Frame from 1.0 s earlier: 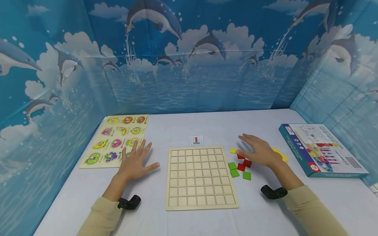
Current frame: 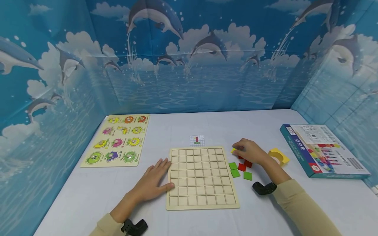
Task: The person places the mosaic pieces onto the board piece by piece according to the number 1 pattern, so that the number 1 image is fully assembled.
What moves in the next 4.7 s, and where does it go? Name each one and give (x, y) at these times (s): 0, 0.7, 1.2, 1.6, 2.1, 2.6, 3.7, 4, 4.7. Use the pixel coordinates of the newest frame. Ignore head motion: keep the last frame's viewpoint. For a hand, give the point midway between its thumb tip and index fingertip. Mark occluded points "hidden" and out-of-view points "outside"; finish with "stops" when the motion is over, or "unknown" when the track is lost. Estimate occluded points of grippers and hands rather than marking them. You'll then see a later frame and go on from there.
yellow square mosaic tile: (233, 151) (234, 151) (231, 150) (226, 149) (220, 149) (211, 151) (196, 155) (192, 157) (190, 157)
right hand: (239, 150) (239, 151) (238, 150) (231, 149) (224, 148) (216, 150) (201, 153) (197, 155) (195, 157)

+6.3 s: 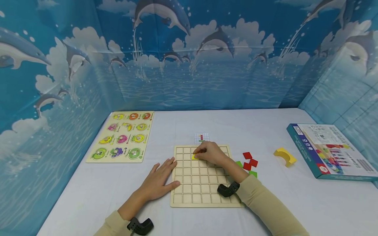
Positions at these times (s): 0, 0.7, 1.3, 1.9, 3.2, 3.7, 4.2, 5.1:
red square mosaic tile: (247, 155) (247, 155) hidden hidden (247, 155) (246, 154) (244, 153) (230, 158)
right hand: (200, 155) (208, 153) (223, 151) (239, 149) (251, 154) (251, 151) (249, 149) (235, 154)

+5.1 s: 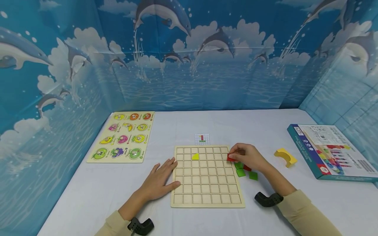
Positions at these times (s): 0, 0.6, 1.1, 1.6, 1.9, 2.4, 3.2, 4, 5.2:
red square mosaic tile: (231, 158) (220, 158) (212, 158) (205, 156) stops
right hand: (235, 155) (223, 156) (216, 155) (210, 154) (208, 154) (207, 154) (207, 156) (215, 153) (245, 150)

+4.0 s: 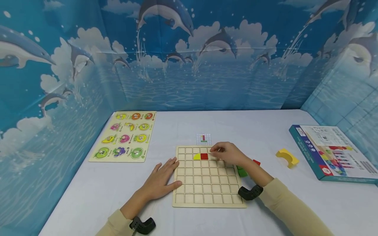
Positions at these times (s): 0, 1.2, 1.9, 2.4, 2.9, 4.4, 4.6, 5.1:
red square mosaic tile: (256, 163) (256, 163) (256, 163) (256, 163) (256, 162) (244, 163) (239, 165) (228, 167)
right hand: (217, 153) (247, 150) (261, 151) (261, 158) (260, 163) (248, 164) (244, 167) (230, 170)

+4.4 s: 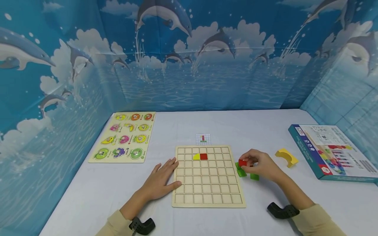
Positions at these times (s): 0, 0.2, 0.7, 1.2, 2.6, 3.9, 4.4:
red square mosaic tile: (243, 163) (238, 164) (227, 167) (217, 167) (204, 163) stops
right hand: (247, 164) (243, 166) (230, 170) (221, 168) (208, 164) stops

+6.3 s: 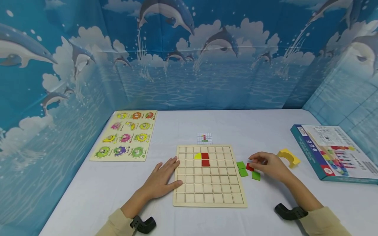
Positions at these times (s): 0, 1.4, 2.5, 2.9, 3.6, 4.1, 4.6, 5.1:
red square mosaic tile: (250, 167) (251, 166) (237, 168) (230, 169) (215, 170) (208, 171) stops
right hand: (254, 162) (254, 162) (242, 163) (234, 165) (218, 167) (212, 168) stops

